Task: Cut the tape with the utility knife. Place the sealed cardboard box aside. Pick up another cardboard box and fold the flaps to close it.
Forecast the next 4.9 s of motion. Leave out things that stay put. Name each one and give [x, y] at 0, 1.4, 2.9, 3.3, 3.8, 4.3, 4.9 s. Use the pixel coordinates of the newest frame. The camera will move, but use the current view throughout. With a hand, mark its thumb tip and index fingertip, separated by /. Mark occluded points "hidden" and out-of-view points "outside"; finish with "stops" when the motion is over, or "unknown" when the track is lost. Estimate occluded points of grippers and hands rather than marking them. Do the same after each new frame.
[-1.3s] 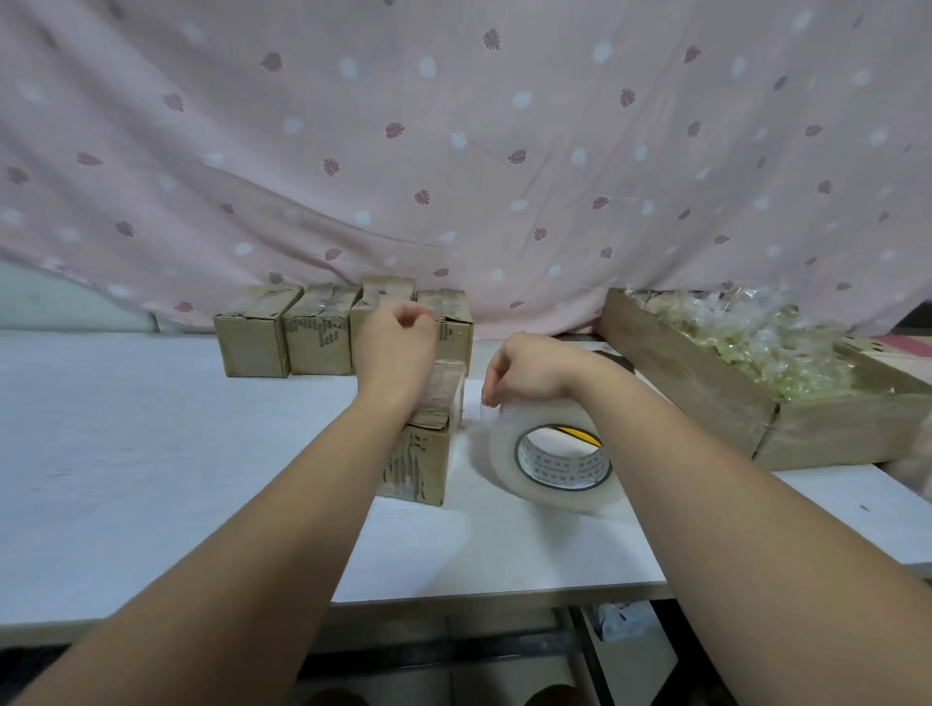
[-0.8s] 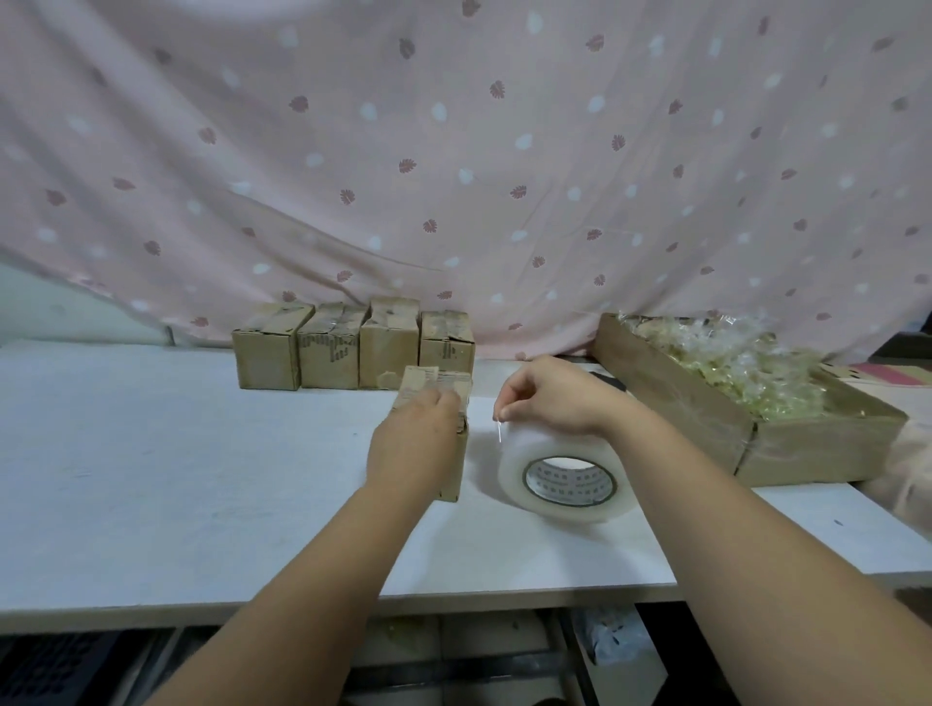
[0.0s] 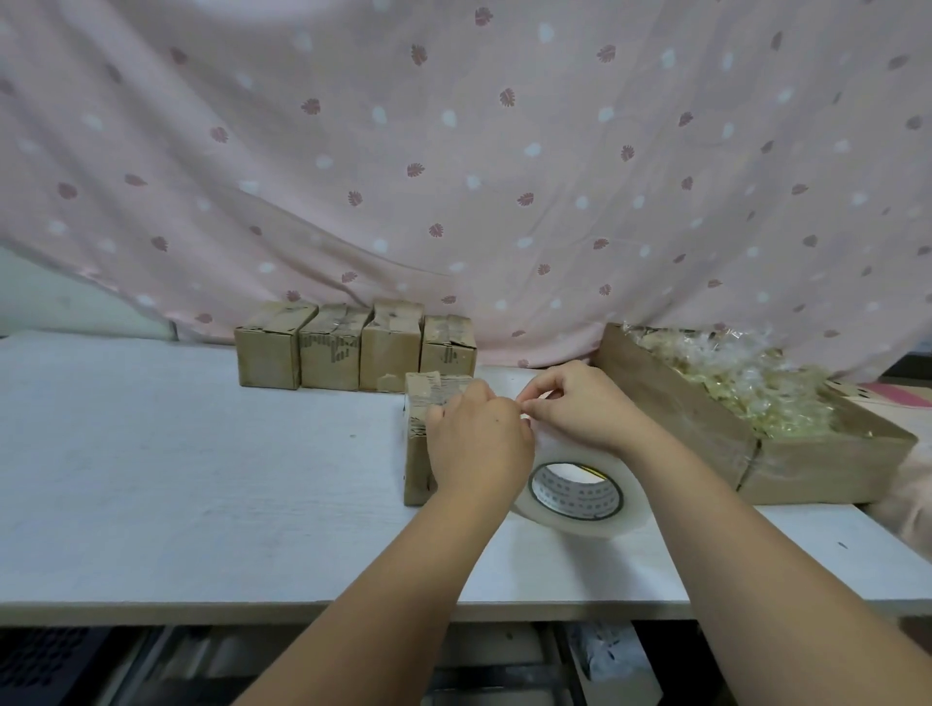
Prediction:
roll of clear tape: [577, 485] [578, 484] [597, 444] [565, 432] [545, 444] [536, 453] [534, 454]
left hand: [516, 402]/[511, 410] [509, 421]/[520, 412] [509, 372]/[526, 380] [433, 373]/[435, 391] [382, 405]/[389, 415] [389, 427]/[393, 443] [389, 453]/[382, 436]
right hand: [522, 403]/[513, 417] [579, 383]/[575, 377] [633, 462]/[621, 402] [601, 423]/[595, 360] [581, 437]/[556, 377] [573, 442]/[542, 388] [565, 443]/[535, 390]

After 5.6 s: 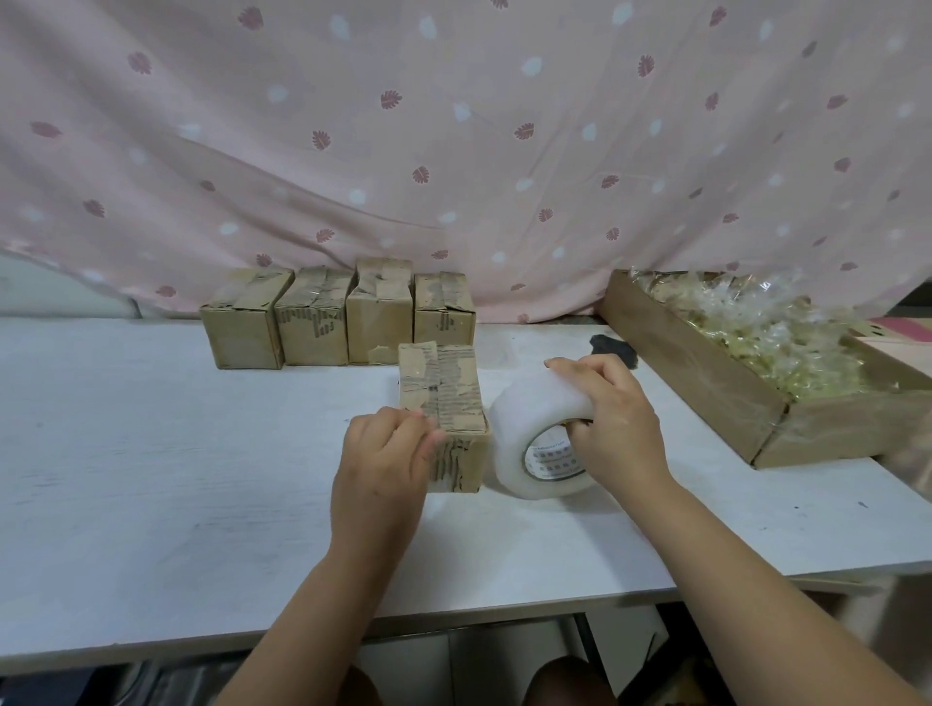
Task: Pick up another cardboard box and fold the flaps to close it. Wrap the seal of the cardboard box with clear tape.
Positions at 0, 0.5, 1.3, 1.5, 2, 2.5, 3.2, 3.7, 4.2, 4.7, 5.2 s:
roll of clear tape: [548, 435] [542, 436] [555, 434] [555, 435] [550, 377] [457, 359] [435, 372] [490, 370] [544, 421] [549, 434] [546, 435]
small printed cardboard box: [444, 418] [444, 419] [432, 411] [428, 410] [438, 414] [431, 456] [418, 469] [417, 448] [417, 442] stops
left hand: [431, 428]/[424, 436] [457, 434]/[433, 417] [495, 462]/[487, 382] [490, 452]/[483, 388] [483, 426]/[451, 359] [420, 442]/[403, 392] [427, 458]/[405, 394] [427, 455]/[401, 400] [424, 459]/[398, 400] [404, 443]/[398, 396] [435, 459]/[418, 416]
right hand: [581, 418]/[550, 360] [576, 416]/[544, 359] [557, 444]/[576, 431] [567, 442]/[580, 428] [572, 360]/[612, 304] [462, 389]/[464, 367] [438, 391]/[441, 361] [506, 370]/[504, 359] [556, 407]/[559, 396] [558, 433]/[567, 416] [559, 431]/[568, 418]

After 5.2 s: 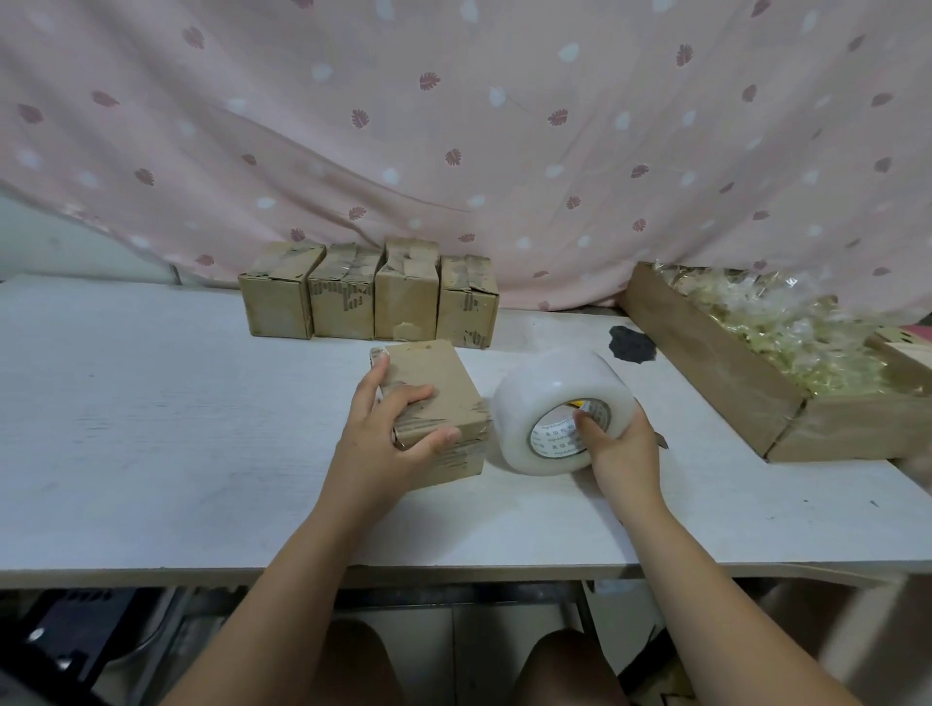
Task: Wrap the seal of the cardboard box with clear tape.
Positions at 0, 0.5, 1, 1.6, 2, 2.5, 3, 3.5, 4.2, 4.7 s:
roll of clear tape: [562, 415] [587, 359] [510, 349] [534, 341] [594, 352] [592, 398] [580, 400] [519, 345] [426, 360] [474, 347]
small printed cardboard box: [434, 410] [481, 420] [491, 444] [483, 441] [481, 421] [480, 415] [466, 401] [450, 422] [425, 469] [421, 446]
left hand: [456, 426]/[442, 387] [480, 434]/[469, 391] [522, 442]/[472, 358] [505, 444]/[476, 380] [502, 445]/[478, 389] [502, 443]/[476, 391] [517, 422]/[505, 355] [454, 408]/[433, 355] [422, 445]/[383, 376] [425, 444]/[400, 395]
right hand: [575, 412]/[584, 400] [607, 327]/[627, 318] [521, 326]/[529, 311] [555, 323]/[547, 325] [600, 346]/[604, 328] [588, 395]/[595, 393] [599, 391]/[606, 391] [541, 325]/[556, 302] [447, 377]/[455, 375] [492, 364]/[494, 355]

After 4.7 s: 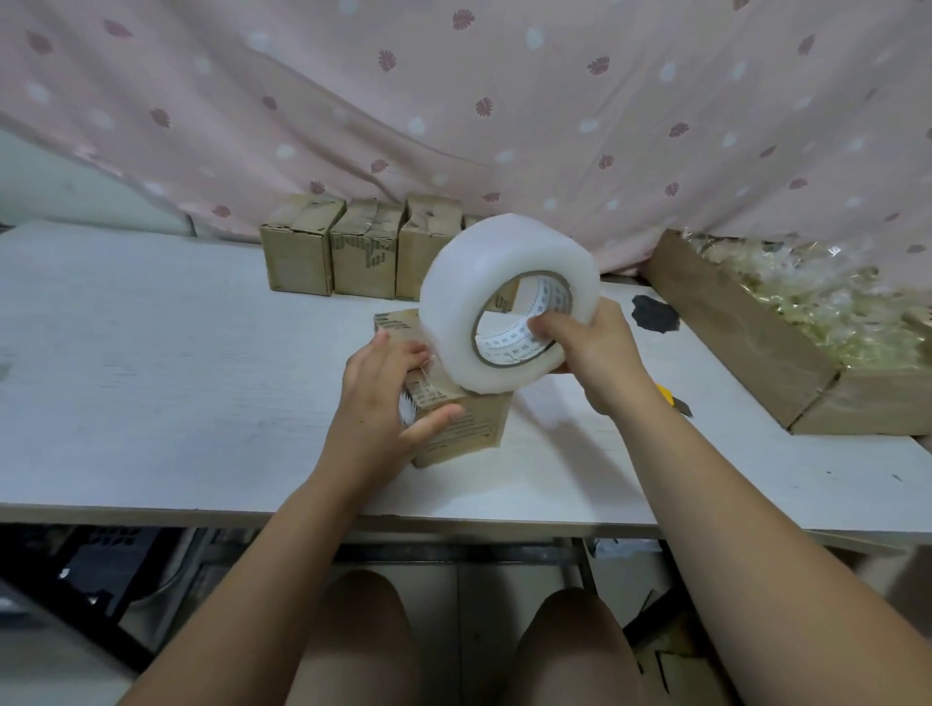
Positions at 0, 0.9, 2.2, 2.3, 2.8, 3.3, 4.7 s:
roll of clear tape: [508, 304] [559, 301] [587, 292] [586, 295] [589, 293] [588, 294] [598, 306]
small printed cardboard box: [451, 403] [449, 384] [470, 386] [475, 390] [478, 401] stops
left hand: [458, 400]/[429, 352] [459, 402]/[442, 356] [496, 293]/[513, 304] [497, 315]/[493, 333] [527, 335]/[512, 347] [527, 348]/[528, 353] [524, 340]/[532, 341]
right hand: [527, 322]/[528, 314] [579, 277]/[585, 269] [592, 265]/[592, 270] [595, 269]/[594, 272] [597, 267]/[595, 270] [597, 267]/[596, 267] [612, 282]/[611, 282]

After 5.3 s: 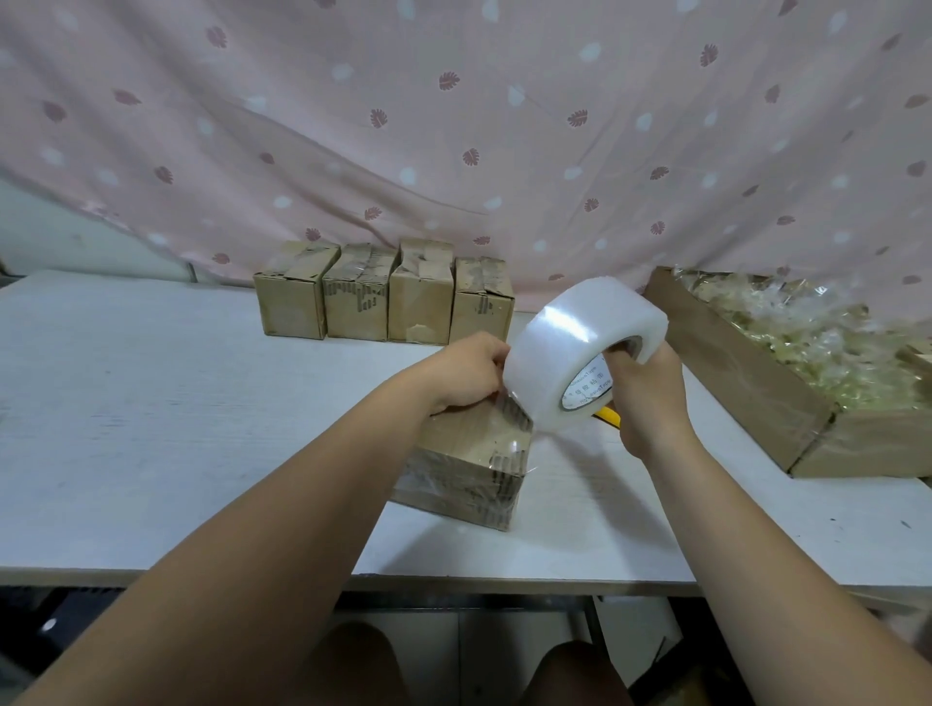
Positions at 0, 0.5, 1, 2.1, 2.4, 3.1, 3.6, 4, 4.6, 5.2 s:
roll of clear tape: [584, 354] [582, 333] [584, 328] [565, 363] [552, 361] [555, 376] [561, 388] [538, 366] [527, 386] [532, 389]
small printed cardboard box: [465, 457] [465, 460] [472, 458] [473, 472] [473, 472] [450, 462] [455, 459] [475, 463] [449, 443] [409, 424]
left hand: [501, 382]/[523, 393] [526, 400]/[539, 396] [537, 399]/[525, 397] [484, 379]/[519, 359] [488, 369]/[510, 337] [558, 428]/[558, 369] [519, 519]/[535, 387] [537, 486]/[535, 357] [498, 398]/[502, 336] [419, 353]/[432, 353]
right hand: [599, 341]/[595, 333] [604, 308]/[609, 306] [605, 302]/[611, 300] [571, 336]/[579, 334] [558, 329]/[568, 320] [563, 362]/[577, 353] [569, 390]/[632, 339] [528, 451]/[531, 400] [493, 447]/[523, 374] [543, 423]/[538, 378]

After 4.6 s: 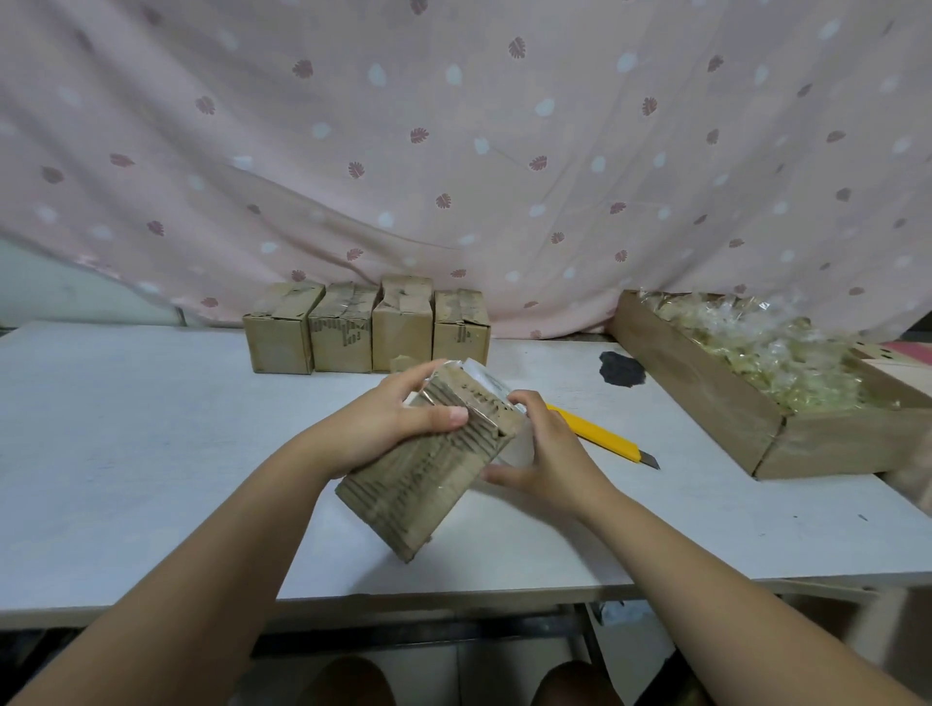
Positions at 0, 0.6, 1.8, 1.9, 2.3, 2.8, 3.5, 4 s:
roll of clear tape: [504, 408] [509, 410] [518, 365] [521, 350] [525, 344] [532, 359] [504, 340] [500, 335]
small printed cardboard box: [430, 463] [393, 449] [413, 431] [418, 431] [418, 451] [442, 472] [462, 482] [464, 485]
left hand: [471, 419]/[474, 363] [400, 382]/[413, 382] [452, 358]/[400, 356] [463, 375]/[401, 352] [486, 419]/[439, 380] [551, 461]/[505, 407] [523, 425]/[507, 430] [536, 438]/[512, 419]
right hand: [474, 467]/[500, 397] [521, 442]/[514, 400] [558, 402]/[532, 331] [557, 393]/[544, 313] [556, 369]/[555, 312] [551, 364]/[565, 336] [527, 326]/[511, 326] [516, 312]/[487, 307]

